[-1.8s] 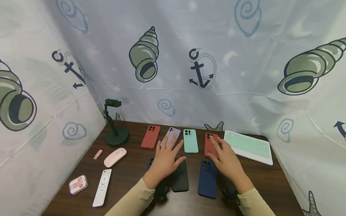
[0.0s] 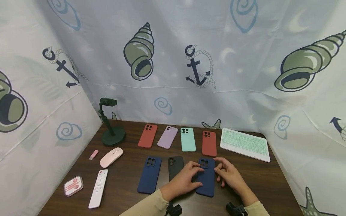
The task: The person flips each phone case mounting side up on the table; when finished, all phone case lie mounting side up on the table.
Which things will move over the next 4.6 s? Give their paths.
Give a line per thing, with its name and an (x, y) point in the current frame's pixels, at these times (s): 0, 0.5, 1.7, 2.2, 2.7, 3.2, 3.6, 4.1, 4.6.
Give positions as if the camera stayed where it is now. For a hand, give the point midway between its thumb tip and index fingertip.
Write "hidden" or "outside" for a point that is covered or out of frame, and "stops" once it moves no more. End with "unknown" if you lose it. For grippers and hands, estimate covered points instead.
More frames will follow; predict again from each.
navy blue phone case: (206, 177) (208, 174) (204, 173) (205, 173) (206, 173) (208, 173) (208, 170) stops
black phone case: (176, 167) (176, 167) (176, 167) (176, 167) (176, 167) (176, 167) (176, 167) (176, 167) (172, 178)
left hand: (199, 176) (199, 174) (200, 174) (196, 172) (196, 174) (197, 175) (192, 170) (170, 160) (170, 164)
right hand: (209, 163) (209, 163) (203, 167) (206, 166) (208, 165) (209, 163) (205, 160) (181, 161) (180, 162)

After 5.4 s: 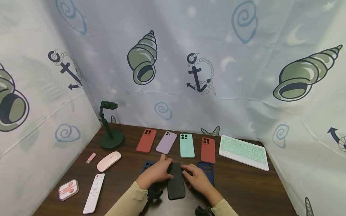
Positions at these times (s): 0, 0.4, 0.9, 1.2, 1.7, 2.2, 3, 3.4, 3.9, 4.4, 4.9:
left hand: (170, 170) (170, 169) (170, 167) (173, 164) (176, 163) (174, 164) (165, 168) (165, 170) (166, 168) (151, 159) (146, 164)
right hand: (177, 169) (177, 168) (177, 167) (176, 167) (175, 167) (174, 172) (176, 170) (177, 170) (178, 169) (166, 168) (158, 170)

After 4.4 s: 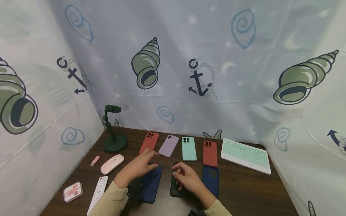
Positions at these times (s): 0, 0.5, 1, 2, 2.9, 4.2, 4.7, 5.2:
left hand: (154, 161) (148, 166) (150, 169) (158, 163) (153, 165) (149, 151) (149, 145) (148, 147)
right hand: (168, 171) (160, 172) (157, 175) (155, 168) (152, 180) (156, 161) (148, 153) (147, 154)

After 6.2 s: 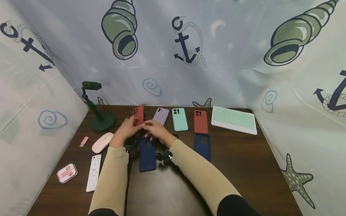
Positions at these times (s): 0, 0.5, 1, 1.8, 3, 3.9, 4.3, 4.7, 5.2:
left hand: (137, 122) (137, 118) (132, 118) (132, 127) (152, 123) (155, 127) (155, 126) (155, 122) (154, 121)
right hand: (139, 125) (137, 125) (136, 128) (138, 131) (159, 123) (159, 123) (159, 120) (157, 120) (155, 125)

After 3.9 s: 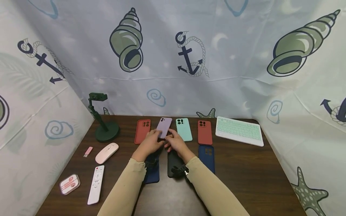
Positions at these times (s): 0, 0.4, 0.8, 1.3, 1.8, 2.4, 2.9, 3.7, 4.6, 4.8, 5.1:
left hand: (159, 136) (159, 135) (159, 131) (158, 130) (154, 130) (154, 136) (167, 132) (177, 135) (179, 136) (179, 133) (178, 130)
right hand: (162, 133) (162, 129) (160, 129) (159, 134) (159, 137) (162, 136) (175, 130) (185, 132) (185, 128) (185, 128) (181, 130)

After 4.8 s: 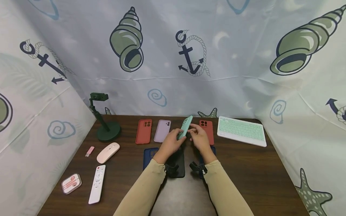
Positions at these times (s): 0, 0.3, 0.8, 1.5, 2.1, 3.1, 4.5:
left hand: (180, 133) (179, 130) (172, 130) (172, 136) (192, 133) (197, 135) (197, 134)
right hand: (186, 128) (182, 130) (180, 136) (182, 134) (200, 129) (208, 133) (200, 133)

